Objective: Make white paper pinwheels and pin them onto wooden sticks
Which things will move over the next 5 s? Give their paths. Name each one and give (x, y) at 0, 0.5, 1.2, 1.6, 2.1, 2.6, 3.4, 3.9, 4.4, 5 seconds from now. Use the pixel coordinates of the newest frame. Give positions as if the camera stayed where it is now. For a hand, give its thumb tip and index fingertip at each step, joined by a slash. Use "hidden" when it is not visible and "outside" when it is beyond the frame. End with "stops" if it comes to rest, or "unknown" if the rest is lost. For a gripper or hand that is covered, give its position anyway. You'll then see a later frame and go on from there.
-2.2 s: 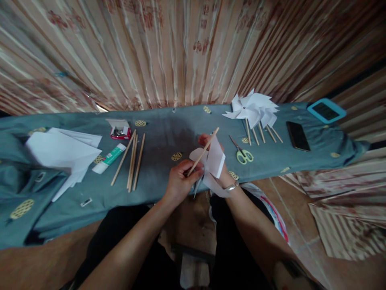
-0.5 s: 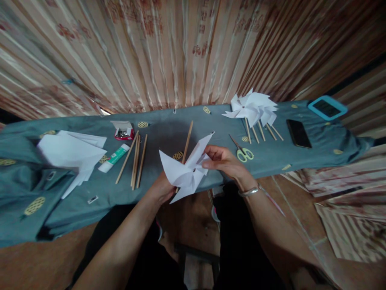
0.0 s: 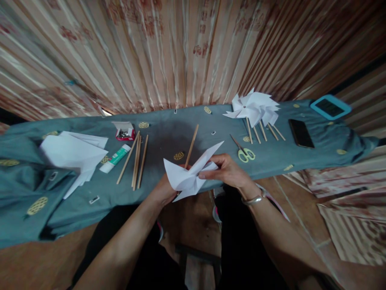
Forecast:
white paper pinwheel: (192, 175) (193, 174) (213, 167) (212, 166) (212, 168) (215, 165) (215, 164) (212, 158) (193, 167) (183, 171)
wooden stick: (191, 150) (192, 153) (195, 157) (201, 158) (200, 159) (205, 163) (202, 166) (193, 175) (192, 195) (185, 207)
right hand: (199, 179)/(197, 172) (204, 173)/(203, 172) (225, 170)/(215, 160) (224, 168)/(218, 160) (223, 169)/(217, 162) (225, 163)/(220, 159) (225, 161)/(219, 159) (217, 157)/(215, 156) (196, 168)/(194, 167) (186, 171)/(188, 169)

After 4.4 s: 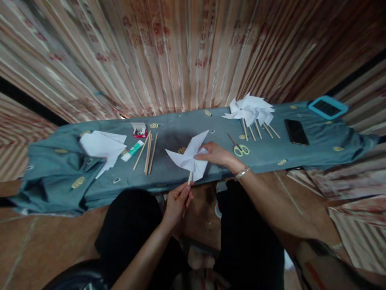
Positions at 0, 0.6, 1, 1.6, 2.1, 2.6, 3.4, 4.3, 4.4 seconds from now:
white paper pinwheel: (192, 158) (185, 163) stops
wooden stick: (191, 177) (185, 187) (185, 188) (186, 185) (187, 186) (186, 185) (185, 184) (185, 187) (184, 188)
left hand: (193, 184)/(195, 186) (188, 185)/(192, 185) (188, 185)/(193, 185) (187, 184)/(195, 189) (187, 183)/(195, 190) (187, 182)/(195, 190) (185, 182)/(194, 191) (185, 185)/(192, 188) (185, 187)/(191, 189)
right hand: (195, 158)/(194, 158) (188, 163)/(189, 161) (188, 163)/(188, 159) (188, 164)/(190, 162) (188, 164)/(189, 163) (187, 165)/(189, 163) stops

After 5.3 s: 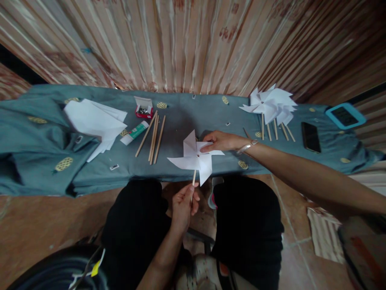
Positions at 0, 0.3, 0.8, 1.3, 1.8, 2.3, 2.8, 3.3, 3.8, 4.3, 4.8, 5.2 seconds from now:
white paper pinwheel: (197, 155) (196, 154) (196, 140) (217, 122) (216, 119) (207, 105) (212, 102) (212, 101) (225, 118) stops
wooden stick: (194, 180) (193, 179) (192, 169) (208, 154) (209, 149) (201, 136) (205, 134) (204, 133) (210, 145) stops
left hand: (196, 185)/(198, 185) (195, 184)/(198, 183) (196, 174)/(197, 171) (214, 157)/(211, 156) (215, 151)/(210, 150) (206, 139)/(204, 137) (206, 139)/(203, 139) (204, 146)/(201, 143) (207, 155)/(205, 153) stops
right hand: (200, 153)/(205, 152) (204, 144)/(203, 139) (233, 129)/(230, 126) (247, 116)/(241, 114) (250, 117)/(240, 121) (203, 160)/(200, 163) (196, 157)/(198, 164) (202, 153)/(201, 160) (256, 114)/(255, 110) (247, 119)/(247, 117) (244, 120)/(245, 118) (243, 121)/(244, 119)

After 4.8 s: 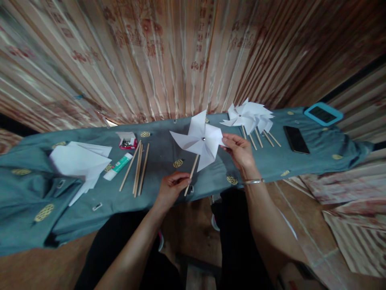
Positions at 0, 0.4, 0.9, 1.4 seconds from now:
right hand: (221, 140)/(222, 137) (219, 140)/(222, 138) (219, 141)/(220, 139) (215, 145)/(217, 146)

